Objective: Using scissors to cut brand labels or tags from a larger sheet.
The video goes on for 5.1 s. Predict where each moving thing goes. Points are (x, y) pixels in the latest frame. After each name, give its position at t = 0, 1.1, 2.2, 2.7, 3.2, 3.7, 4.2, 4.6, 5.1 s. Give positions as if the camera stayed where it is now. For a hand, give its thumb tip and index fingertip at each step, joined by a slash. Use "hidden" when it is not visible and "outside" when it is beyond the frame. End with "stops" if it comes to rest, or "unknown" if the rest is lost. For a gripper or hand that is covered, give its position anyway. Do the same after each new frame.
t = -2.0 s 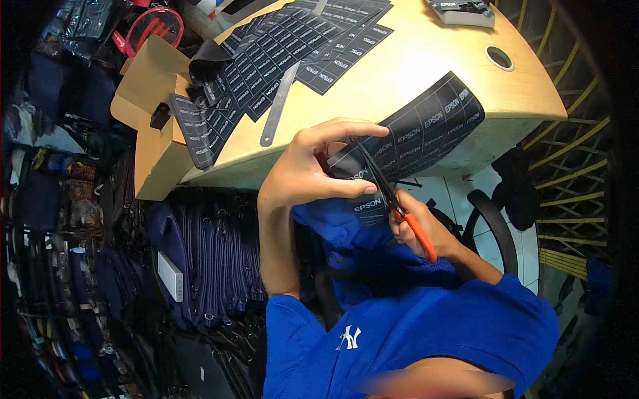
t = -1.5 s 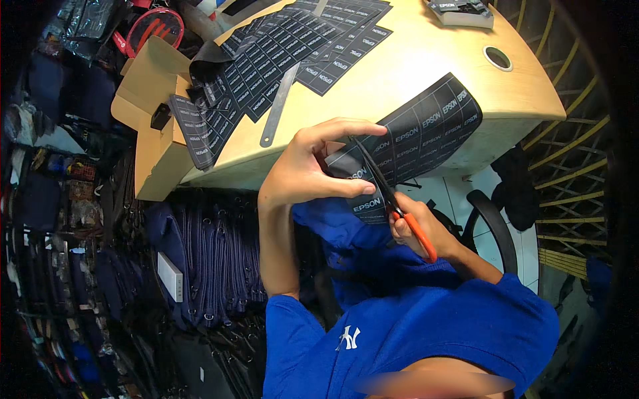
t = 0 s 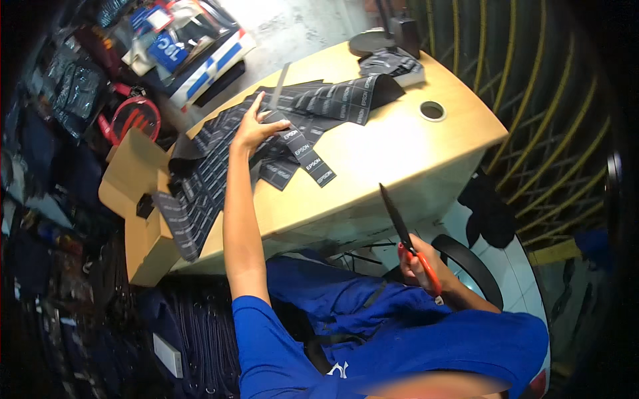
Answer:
orange-handled scissors: (410, 247) (362, 246) (355, 350) (373, 382) (374, 390) (374, 394) (375, 390) (373, 391) (374, 382)
narrow black EPSON label strip: (303, 152) (303, 274) outside outside outside stops
left hand: (285, 125)/(265, 95) (313, 282)/(251, 234) (270, 396)/(249, 387) outside outside stops
right hand: (409, 262)/(407, 261) (314, 273)/(340, 260) (355, 375)/(365, 346) outside/(381, 371) outside/(380, 379) outside/(383, 382) outside/(384, 379) outside/(381, 378) (377, 397)/(380, 380)

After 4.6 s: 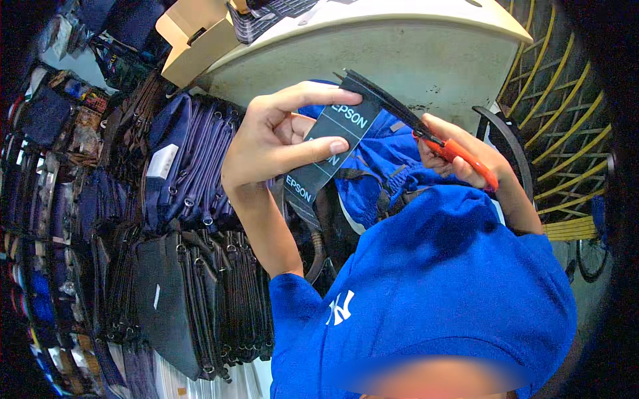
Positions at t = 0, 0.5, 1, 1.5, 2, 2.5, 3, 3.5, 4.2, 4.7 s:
orange-handled scissors: (427, 135) (425, 135) (424, 135) (422, 135) (419, 137) (422, 110) (429, 118) (438, 135) stops
narrow black EPSON label strip: (323, 151) (323, 151) (321, 151) (319, 151) (316, 157) (339, 111) (332, 109) (353, 135) (357, 139) (358, 142)
left hand: (341, 145)/(352, 98) (341, 147)/(352, 102) (337, 147)/(348, 101) (332, 147)/(342, 99) (329, 146)/(339, 95) (343, 115)/(343, 67) (343, 107)/(330, 55) (355, 140)/(362, 80) (360, 145)/(369, 86) (364, 149)/(374, 90)
right hand: (459, 168)/(428, 151) (430, 154)/(428, 155) (424, 153)/(428, 156) (426, 153)/(432, 158) (418, 155)/(438, 158) (425, 130)/(427, 134) (445, 146)/(434, 137) (456, 158)/(439, 146) (458, 164)/(437, 149) (454, 165)/(436, 150)

